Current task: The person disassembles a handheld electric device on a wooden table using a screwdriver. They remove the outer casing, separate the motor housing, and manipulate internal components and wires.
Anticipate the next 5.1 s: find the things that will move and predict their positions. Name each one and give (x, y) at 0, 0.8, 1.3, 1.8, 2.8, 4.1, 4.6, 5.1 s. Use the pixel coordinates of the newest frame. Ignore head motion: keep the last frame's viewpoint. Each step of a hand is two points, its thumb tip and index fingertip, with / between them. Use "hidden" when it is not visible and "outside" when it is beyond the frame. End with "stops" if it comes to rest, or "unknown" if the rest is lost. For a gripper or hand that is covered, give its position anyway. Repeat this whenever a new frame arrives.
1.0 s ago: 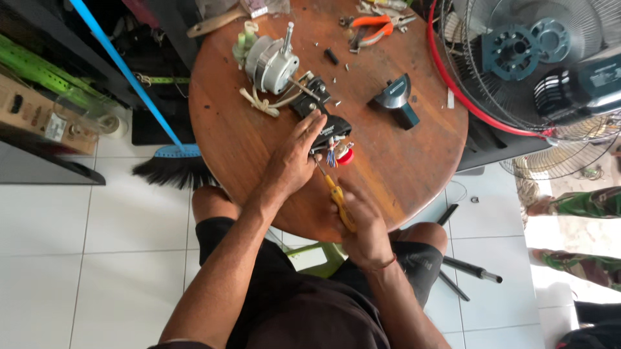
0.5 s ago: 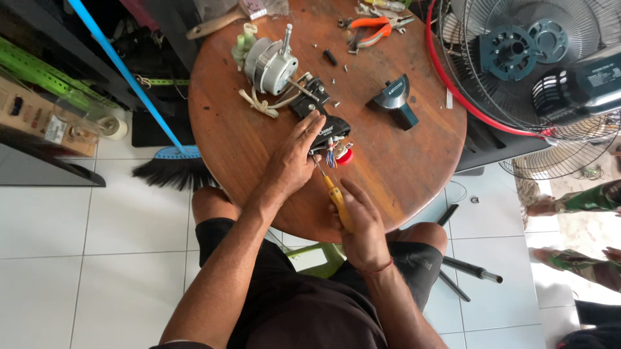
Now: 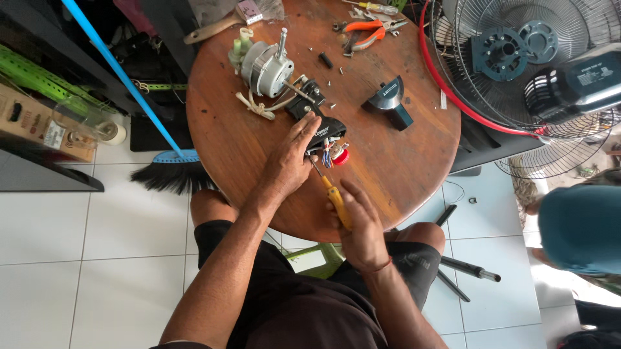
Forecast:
left hand: (316, 159)/(320, 119) (316, 158)/(322, 116) (322, 155)/(326, 113) (310, 155)/(331, 117) (311, 155)/(331, 115) (346, 121)/(344, 119) stops
right hand: (346, 198)/(343, 182) (332, 203)/(334, 190) (339, 199)/(349, 182) (342, 196)/(345, 181) (345, 191)/(336, 181) (344, 192)/(334, 175) (338, 198)/(343, 173) (337, 195)/(343, 170)

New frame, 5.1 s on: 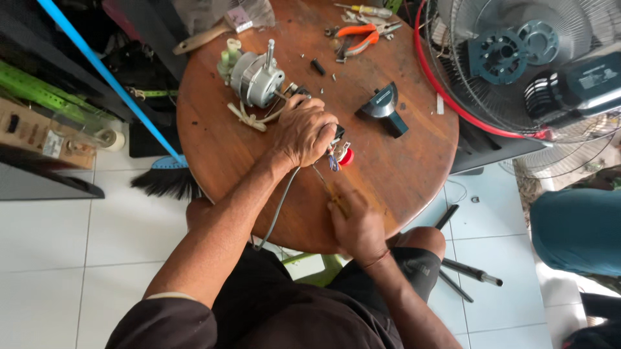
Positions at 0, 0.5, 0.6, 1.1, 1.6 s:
right hand: (330, 206)/(335, 180) (331, 206)/(332, 190) (341, 203)/(350, 181) (333, 208)/(333, 187) (340, 208)/(335, 186)

